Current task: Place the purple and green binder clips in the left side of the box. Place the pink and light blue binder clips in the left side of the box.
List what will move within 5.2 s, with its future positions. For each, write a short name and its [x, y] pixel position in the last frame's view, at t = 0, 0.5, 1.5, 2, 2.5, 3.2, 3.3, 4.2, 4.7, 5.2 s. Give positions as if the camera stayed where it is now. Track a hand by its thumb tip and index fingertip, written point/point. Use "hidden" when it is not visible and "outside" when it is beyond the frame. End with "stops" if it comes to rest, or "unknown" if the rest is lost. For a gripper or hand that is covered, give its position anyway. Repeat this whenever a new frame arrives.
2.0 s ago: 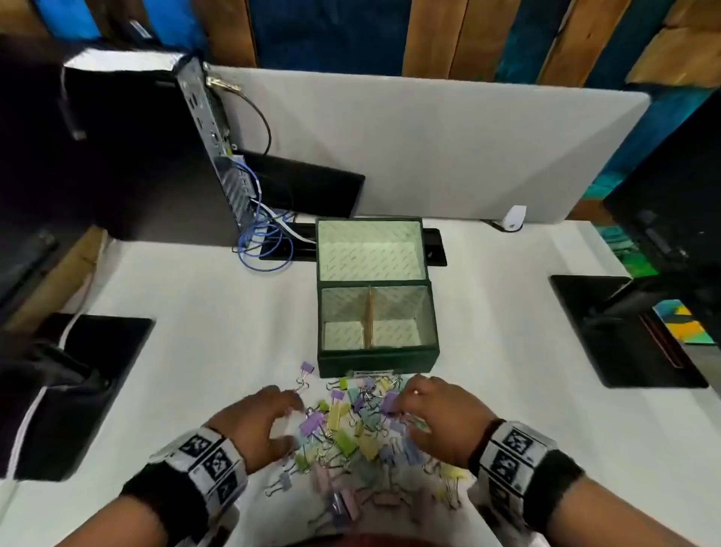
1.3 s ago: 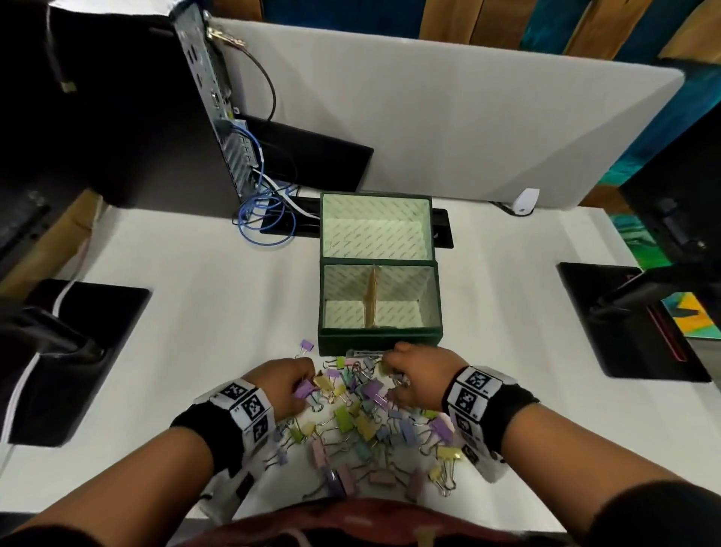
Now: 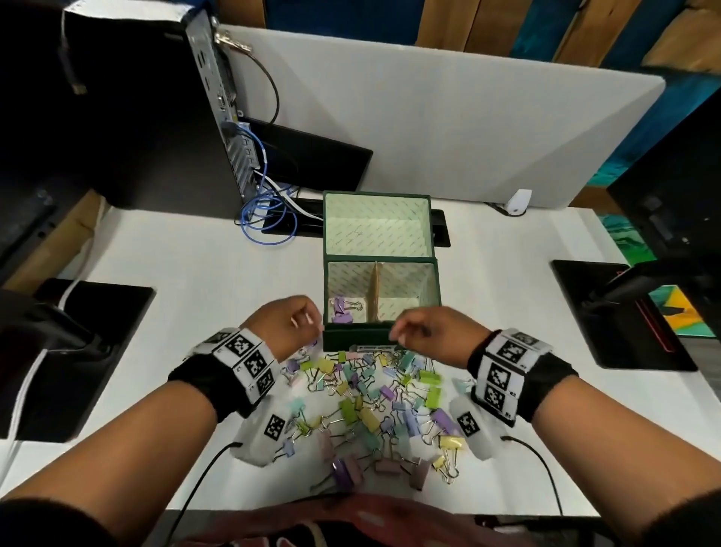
lime green binder clip: [348, 411] [348, 411] [348, 411] [348, 411] [348, 411] [348, 411] [348, 411] [340, 404] [321, 305] [350, 293]
teal and green binder clips: hidden hidden [421, 371] [422, 403] [410, 329] [357, 315] [357, 315] [357, 315] hidden hidden
left hand: [319, 324]/[323, 323] [333, 381]/[338, 362] [325, 371]/[325, 360] [334, 373]/[328, 363] [331, 335]/[333, 324] [352, 299]/[357, 269] [357, 308]/[364, 280] [342, 420]/[352, 399] [322, 316]/[328, 293] [335, 290]/[355, 268]
right hand: [398, 338]/[386, 338] [403, 374]/[395, 359] [419, 379]/[423, 365] [432, 408]/[421, 406] [407, 344]/[407, 327] [416, 324]/[405, 313] [426, 357]/[414, 348] [401, 428]/[386, 398] [381, 301]/[378, 287] [425, 338]/[412, 327]

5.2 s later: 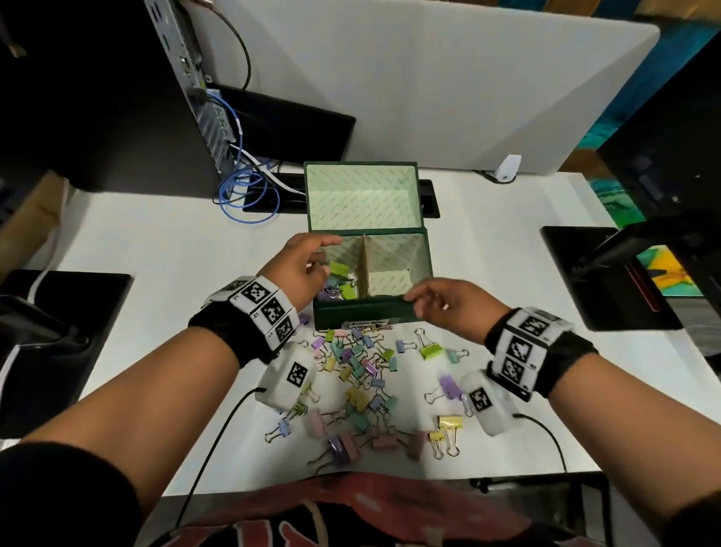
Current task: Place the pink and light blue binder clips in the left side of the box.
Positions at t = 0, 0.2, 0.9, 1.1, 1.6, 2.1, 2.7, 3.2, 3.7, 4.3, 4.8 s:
purple binder clip: [449, 387] [449, 387] [451, 386] [452, 366] [366, 280] hidden hidden hidden hidden hidden hidden
pink binder clip: [317, 423] [317, 423] [324, 418] [327, 410] [331, 360] hidden hidden hidden hidden hidden hidden
pink binder clip: [416, 443] [416, 443] [416, 443] [416, 443] [416, 443] [416, 443] [417, 443] [414, 400] [399, 291] hidden hidden
pink binder clip: [349, 445] [349, 445] [349, 445] [349, 445] [349, 445] [349, 445] [350, 445] [340, 416] [337, 416] [334, 417] [338, 408]
left hand: [323, 266]/[342, 242] [330, 301]/[343, 289] [321, 425]/[320, 409] [320, 413]/[324, 403] [329, 370]/[335, 350] [327, 269]/[341, 249] [337, 461]/[360, 423] [336, 423]/[359, 403] [342, 410]/[348, 389] [343, 405]/[354, 379] [339, 416]/[353, 406]
right hand: [417, 311]/[404, 301] [450, 367]/[435, 354] [450, 388]/[445, 378] [444, 369]/[429, 360] [370, 279]/[360, 252] [438, 343]/[428, 341] [424, 470]/[392, 439] [412, 414]/[390, 396] [387, 303]/[387, 291] [426, 342]/[419, 332] [430, 366]/[417, 351]

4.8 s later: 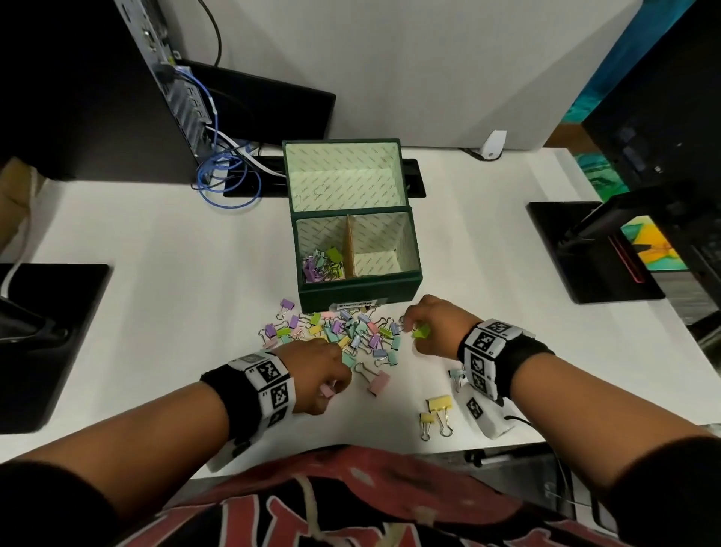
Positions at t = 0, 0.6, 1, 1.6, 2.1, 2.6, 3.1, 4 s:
large purple binder clip: hidden [310, 369] [310, 369] [311, 369] [310, 307] [340, 267] stops
pink binder clip: [328, 389] [322, 245] [320, 254] [320, 254] [320, 254] [320, 254] [320, 254] hidden
pink binder clip: [377, 383] [372, 384] [368, 382] [317, 254] hidden hidden hidden hidden
lime green binder clip: [421, 330] [390, 369] [378, 325] [355, 244] hidden hidden hidden hidden
teal binder clip: [348, 361] [348, 361] [348, 361] [348, 361] [348, 361] [348, 361] [347, 360] [324, 244]
teal binder clip: hidden hidden hidden hidden hidden hidden [266, 361] [277, 281]
left hand: [329, 397]/[343, 387] [330, 263]/[339, 236] [317, 356]/[325, 344] [311, 382]/[315, 365] [317, 325]/[316, 308] [313, 278]/[315, 267] [272, 376]/[283, 345] [290, 292]/[290, 276]
right hand: [418, 345]/[405, 331] [388, 389]/[364, 379] [375, 386]/[356, 377] [343, 266]/[326, 248] [356, 269]/[338, 250] [364, 351]/[345, 340] [350, 376]/[329, 349] [341, 258]/[337, 223]

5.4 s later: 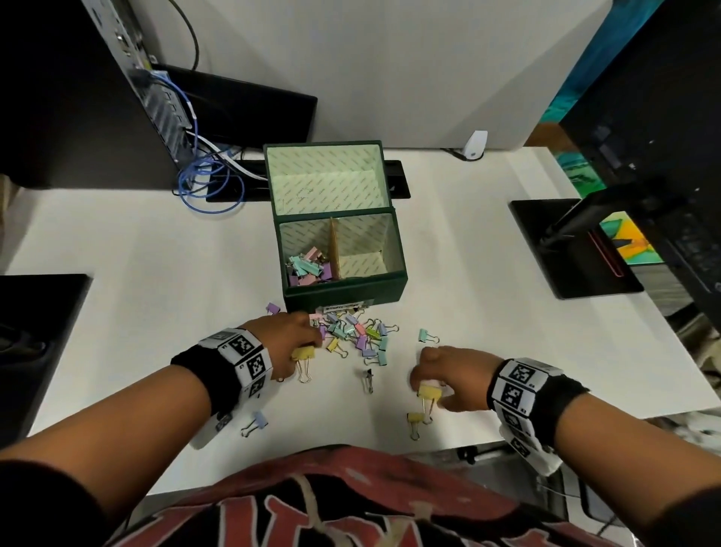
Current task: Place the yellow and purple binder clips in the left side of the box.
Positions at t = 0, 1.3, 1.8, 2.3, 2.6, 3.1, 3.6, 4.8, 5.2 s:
large yellow binder clip: [429, 394] hidden [307, 252] stops
yellow binder clip: [302, 353] [304, 248] hidden hidden hidden hidden hidden hidden hidden
left hand: [293, 363]/[322, 344] [302, 251]/[297, 225] [266, 419]/[275, 311] [289, 371]/[284, 312] [289, 376]/[290, 342] [295, 377]/[285, 324] [299, 371]/[299, 345] [271, 348]/[272, 340] [311, 296]/[314, 288]
right hand: [437, 399]/[409, 383] [391, 299]/[383, 292] [373, 391]/[353, 318] [353, 357]/[341, 322] [361, 361]/[349, 334] [354, 365]/[343, 330] [350, 359]/[341, 330] [370, 333]/[359, 333] [373, 245]/[363, 239]

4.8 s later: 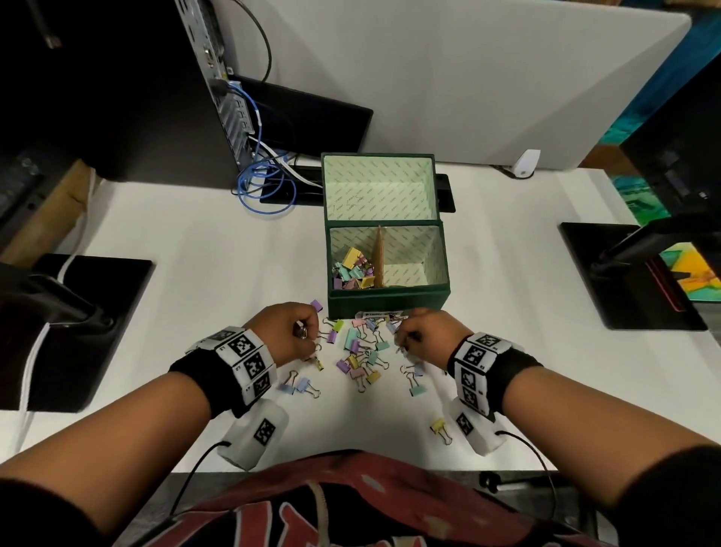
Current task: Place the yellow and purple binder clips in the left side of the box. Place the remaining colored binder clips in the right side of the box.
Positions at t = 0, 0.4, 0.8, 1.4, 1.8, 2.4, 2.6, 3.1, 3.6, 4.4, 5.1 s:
left hand: [311, 346]/[315, 339] [357, 300]/[362, 293] [415, 250]/[417, 234] [344, 342]/[367, 326] [345, 357]/[362, 338] [364, 267]/[375, 252] [357, 245]/[367, 222] [309, 328]/[310, 296] [329, 375]/[329, 314] [329, 374]/[332, 361] [333, 370]/[334, 363]
right hand: [408, 343]/[396, 341] [420, 256]/[411, 249] [445, 303]/[436, 292] [409, 367]/[389, 338] [414, 354]/[399, 345] [418, 365]/[402, 354] [419, 362]/[408, 361] [421, 277]/[415, 274] [407, 361]/[394, 342] [407, 375]/[384, 354] [406, 367]/[387, 351]

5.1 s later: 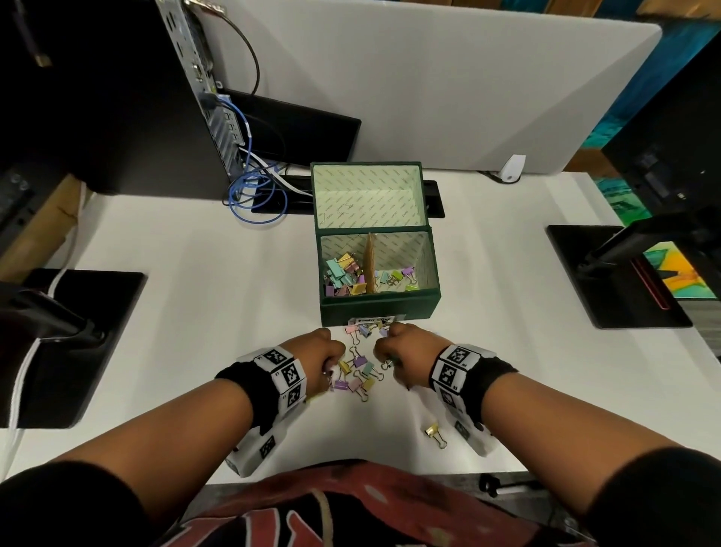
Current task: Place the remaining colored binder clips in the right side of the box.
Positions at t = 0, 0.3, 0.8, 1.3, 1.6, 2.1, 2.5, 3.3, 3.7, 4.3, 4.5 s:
left hand: [327, 377]/[328, 370] [320, 372]/[324, 367] [330, 365]/[337, 358] [404, 259]/[408, 252] [385, 273]/[384, 270] [293, 409]/[310, 362] [334, 376]/[337, 341] [356, 379]/[361, 347] [344, 370]/[348, 367] [353, 355]/[356, 352] [386, 322]/[386, 315]
right hand: [400, 372]/[381, 356] [402, 364]/[390, 355] [407, 284]/[397, 266] [459, 341]/[459, 318] [461, 391]/[464, 334] [436, 384]/[421, 331] [404, 391]/[401, 318] [401, 376]/[395, 347] [406, 372]/[399, 345] [422, 363]/[421, 348] [423, 359]/[424, 347]

